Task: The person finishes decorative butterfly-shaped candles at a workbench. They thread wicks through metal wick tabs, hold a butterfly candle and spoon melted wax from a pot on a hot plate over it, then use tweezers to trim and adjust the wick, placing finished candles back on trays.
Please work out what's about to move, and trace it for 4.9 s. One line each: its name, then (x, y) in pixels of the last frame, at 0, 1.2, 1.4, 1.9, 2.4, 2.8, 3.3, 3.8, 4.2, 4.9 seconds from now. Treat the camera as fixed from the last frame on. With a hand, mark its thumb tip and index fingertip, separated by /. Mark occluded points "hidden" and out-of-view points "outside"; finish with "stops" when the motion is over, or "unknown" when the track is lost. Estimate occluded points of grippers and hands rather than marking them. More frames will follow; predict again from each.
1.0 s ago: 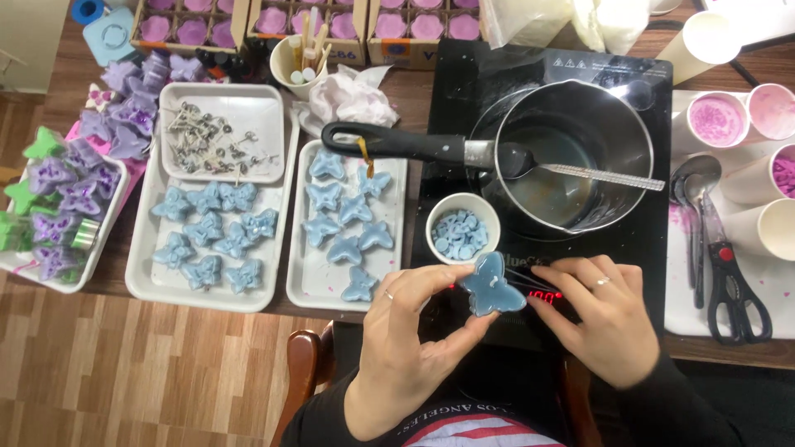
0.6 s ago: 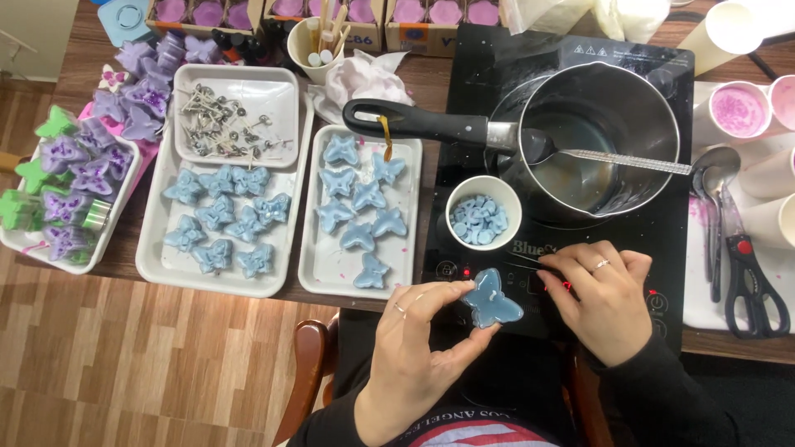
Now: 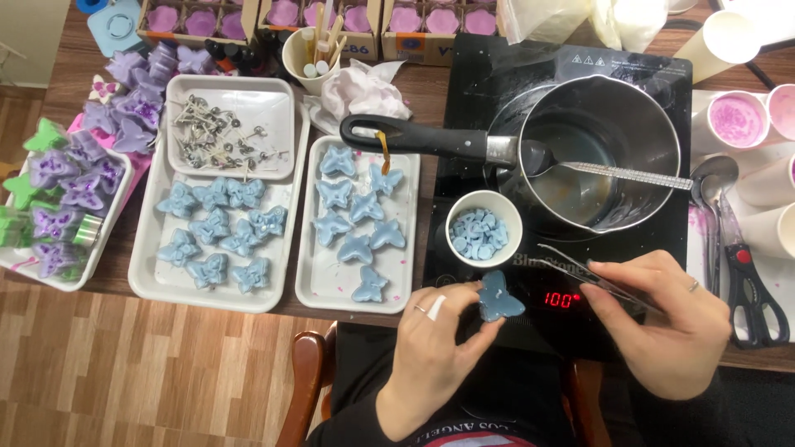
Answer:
blue butterfly candle: (498, 297) (495, 266) stops
curved metal tweezers: (596, 277) hidden hidden hidden hidden hidden hidden (532, 338) (541, 362) (567, 294)
small round blue wax piece: hidden hidden hidden hidden hidden hidden hidden (488, 304) (484, 322) (490, 318)
left hand: (498, 319)/(476, 293) (502, 297)/(483, 285) (502, 296)/(483, 283) (503, 299)/(481, 277) (505, 308)/(477, 280) (501, 312)/(471, 282) (491, 308)/(457, 280) (483, 325)/(472, 274) (492, 339)/(489, 304) (492, 331)/(502, 298)
right hand: (587, 285)/(599, 260) (512, 239)/(516, 225) (508, 237)/(514, 223) (512, 234)/(517, 222) (493, 250)/(495, 235) (498, 258)/(493, 238) (508, 256)/(501, 233) (541, 374)/(546, 369) (555, 400)/(558, 389) (582, 289)/(568, 280)

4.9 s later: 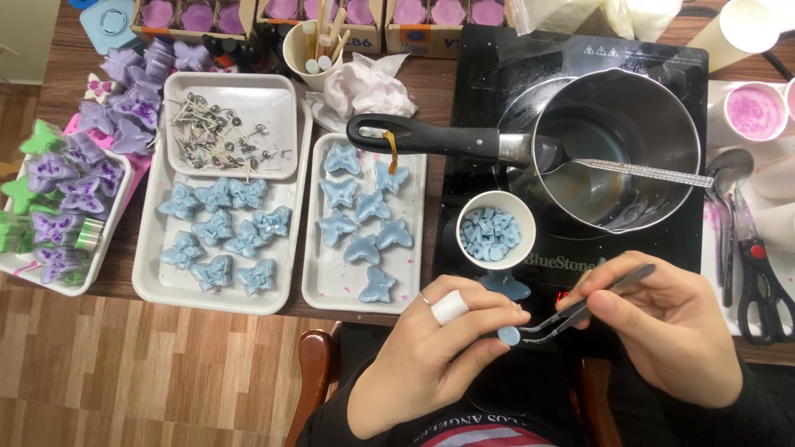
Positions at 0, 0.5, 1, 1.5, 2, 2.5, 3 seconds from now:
curved metal tweezers: (584, 304) (585, 304) (586, 307) (585, 300) (580, 295) (581, 274) (569, 270)
small round blue wax piece: (508, 335) (520, 335) (521, 331) (523, 322) (522, 320) (519, 293) (510, 288)
left hand: (510, 348)/(521, 315) (526, 369)/(533, 313) (532, 347)/(528, 314) (528, 334)/(531, 306) (525, 330)/(530, 302) (506, 312)/(499, 282) (504, 303)/(502, 280)
right hand: (600, 299)/(585, 289) (599, 295)/(585, 290) (600, 300)/(587, 293) (599, 290)/(587, 282) (592, 286)/(580, 282) (589, 273)/(580, 262) (573, 270)/(566, 260)

